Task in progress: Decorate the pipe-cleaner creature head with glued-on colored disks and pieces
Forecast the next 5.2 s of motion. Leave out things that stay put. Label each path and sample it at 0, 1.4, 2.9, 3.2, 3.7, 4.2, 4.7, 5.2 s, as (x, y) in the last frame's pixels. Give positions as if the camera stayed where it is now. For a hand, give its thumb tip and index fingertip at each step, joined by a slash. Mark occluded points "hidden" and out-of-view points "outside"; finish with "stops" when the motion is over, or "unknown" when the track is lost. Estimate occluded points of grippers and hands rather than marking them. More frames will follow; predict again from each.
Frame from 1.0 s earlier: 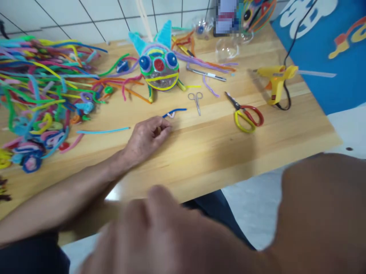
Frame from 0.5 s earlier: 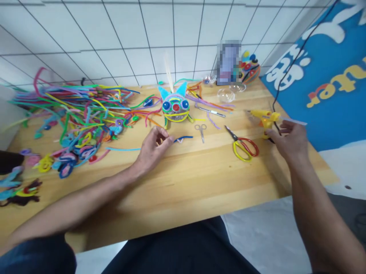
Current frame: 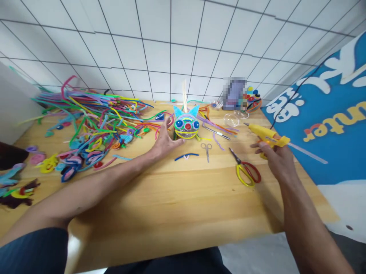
yellow hot glue gun: (269, 137) (206, 142) stops
right hand: (255, 142)/(250, 145) (208, 150)/(204, 141) (206, 149)/(205, 145) (207, 150)/(206, 146) stops

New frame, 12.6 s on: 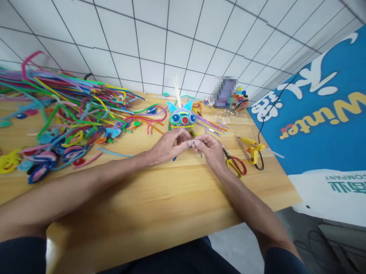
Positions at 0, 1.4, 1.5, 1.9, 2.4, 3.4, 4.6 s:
small pale pink pipe cleaner piece: (193, 143) (185, 128) stops
left hand: (193, 142)/(189, 142) (183, 130)/(170, 111) (185, 130)/(173, 111) (185, 129)/(176, 113) (185, 128)/(175, 114) stops
right hand: (193, 141)/(194, 141) (188, 125)/(188, 129) (187, 125)/(188, 128) (188, 124)/(188, 128) (188, 125)/(189, 127) (189, 125)/(195, 124) (189, 126)/(196, 122)

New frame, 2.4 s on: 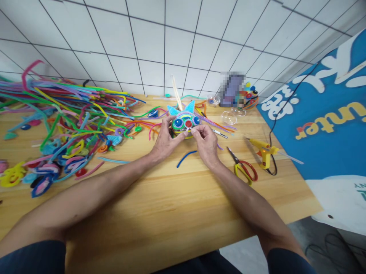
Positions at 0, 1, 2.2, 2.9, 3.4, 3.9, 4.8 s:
right hand: (192, 129)/(193, 131) (193, 129)/(199, 127) stops

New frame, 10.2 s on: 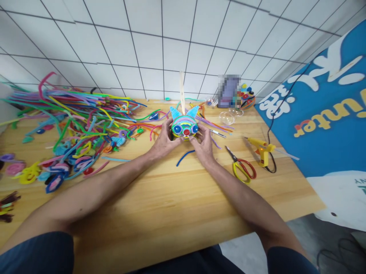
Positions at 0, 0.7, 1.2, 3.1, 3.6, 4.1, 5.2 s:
dark blue pipe cleaner piece: (185, 155) (185, 155) (185, 155) (185, 155) (185, 155) (185, 155) (186, 165)
left hand: (186, 139)/(177, 119) (186, 137)/(179, 121) (185, 138)/(176, 119) (197, 191)/(202, 177) (193, 190)/(199, 185) (179, 166)/(175, 164) (179, 167)/(177, 167)
right hand: (189, 136)/(197, 125) (188, 135)/(196, 126) (190, 136)/(197, 125) (178, 208)/(174, 209) (172, 207)/(169, 204) (171, 205)/(170, 207) (185, 165)/(183, 166)

